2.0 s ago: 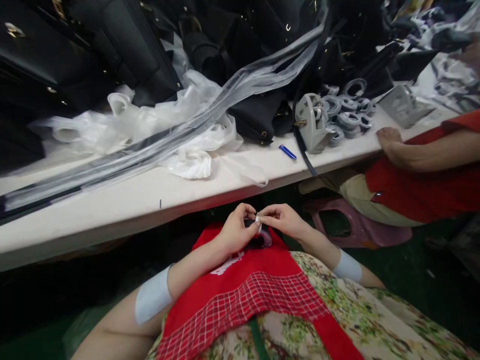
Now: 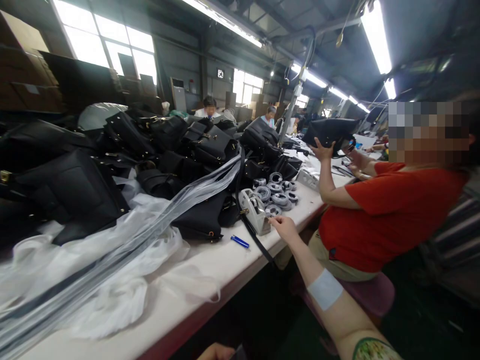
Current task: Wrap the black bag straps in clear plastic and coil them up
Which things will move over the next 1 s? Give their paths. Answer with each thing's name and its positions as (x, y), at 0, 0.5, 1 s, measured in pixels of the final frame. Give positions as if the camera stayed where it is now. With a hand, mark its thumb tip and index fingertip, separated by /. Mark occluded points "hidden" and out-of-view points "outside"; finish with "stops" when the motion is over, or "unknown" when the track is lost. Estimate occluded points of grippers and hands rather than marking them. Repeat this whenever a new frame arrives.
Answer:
small white paper strip: hidden (222, 343) (214, 349)
right hand: (269, 219)/(269, 224) (229, 321)/(230, 330) (217, 355)/outside

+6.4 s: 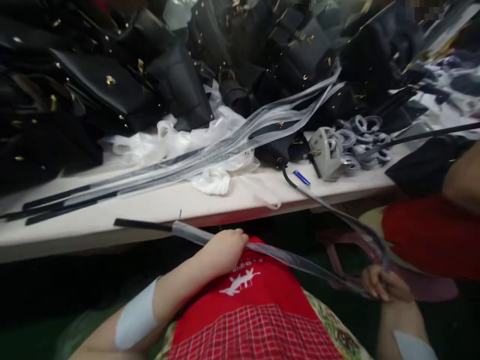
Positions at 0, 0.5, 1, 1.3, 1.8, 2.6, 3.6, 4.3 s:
black strap in clear plastic: (293, 261) (276, 256) (273, 242) (269, 247) (278, 241) (280, 226) (292, 229) (272, 216)
left hand: (241, 247)/(245, 252) (262, 252)/(262, 253) (235, 255)/(227, 261) (247, 251)/(238, 259) (235, 247)/(232, 264) (268, 226)/(275, 227) (289, 229)/(285, 245) (276, 192)/(280, 197)
right hand: (338, 257)/(331, 260) (298, 240)/(296, 240) (297, 247)/(292, 241) (277, 255)/(272, 251) (288, 249)/(282, 239) (286, 225)/(273, 249) (292, 221)/(286, 219) (264, 237)/(263, 256)

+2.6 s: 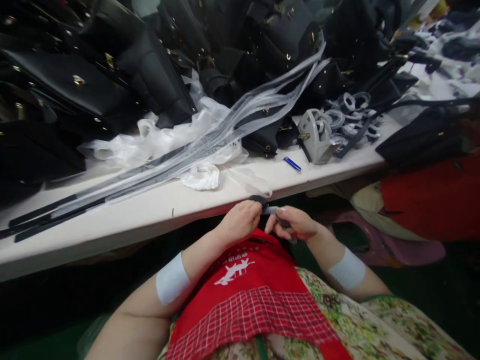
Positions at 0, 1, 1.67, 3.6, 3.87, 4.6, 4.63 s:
black strap in clear plastic: (270, 211) (282, 213) (261, 203) (291, 203) (275, 196) (269, 187) (269, 186)
left hand: (259, 213)/(266, 213) (278, 213)/(276, 229) (264, 179)/(268, 183) (288, 209)/(274, 225) (266, 168)/(275, 201) (260, 173)/(266, 202) (257, 168)/(266, 197)
right hand: (274, 210)/(264, 234) (283, 205)/(278, 204) (254, 224)/(256, 241) (297, 217)/(292, 212) (285, 203)/(282, 190) (285, 191)/(282, 181) (283, 192)/(280, 180)

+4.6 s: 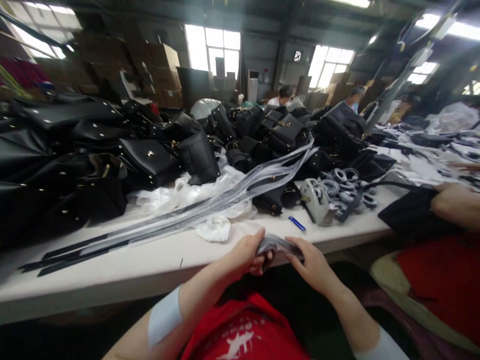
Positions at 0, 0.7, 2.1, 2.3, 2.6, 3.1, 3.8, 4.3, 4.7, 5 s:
black strap in clear plastic: (276, 246) (273, 281) (234, 315) hidden hidden hidden (218, 325) (237, 328) (234, 326) (237, 329)
small white paper strip: hidden hidden hidden hidden hidden hidden (227, 224) (260, 248) (234, 325) hidden
empty clear plastic sleeve: hidden hidden hidden hidden hidden hidden (138, 222) (161, 246) stops
left hand: (266, 228)/(273, 257) (272, 263)/(274, 254) (232, 311)/(237, 312) (227, 309)/(234, 311) unknown
right hand: (289, 253)/(287, 241) (274, 280)/(277, 279) (229, 327)/(234, 334) unknown

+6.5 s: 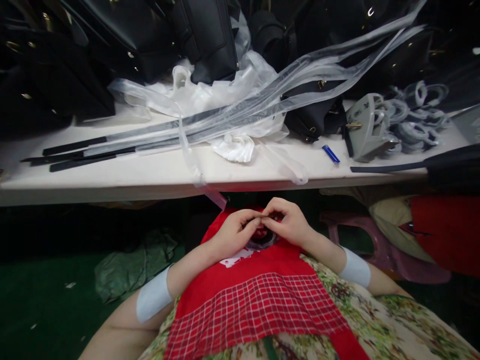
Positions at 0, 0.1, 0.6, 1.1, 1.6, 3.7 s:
black strap in clear plastic: (262, 234) (263, 234) (264, 231) (263, 217) (265, 226) (303, 205)
small white paper strip: (262, 220) (259, 217) (261, 215) (257, 212) (262, 220) (299, 204)
left hand: (260, 220)/(267, 223) (263, 221)/(265, 227) (262, 218)/(263, 230) (261, 215)/(258, 218) (266, 222)/(261, 211) (308, 205)/(303, 202)
right hand: (262, 218)/(263, 220) (263, 212)/(265, 214) (259, 209)/(258, 217) (259, 202)/(258, 215) (261, 219)/(260, 220) (395, 146)/(393, 156)

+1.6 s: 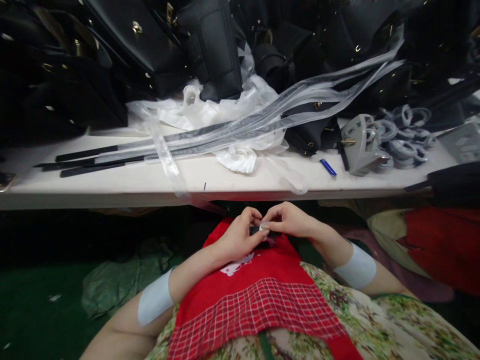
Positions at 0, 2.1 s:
black strap in clear plastic: (266, 235) (303, 215)
small white paper strip: (263, 229) (299, 215)
left hand: (267, 231)/(262, 220) (307, 215)/(302, 213)
right hand: (263, 228)/(261, 229) (387, 161)/(385, 171)

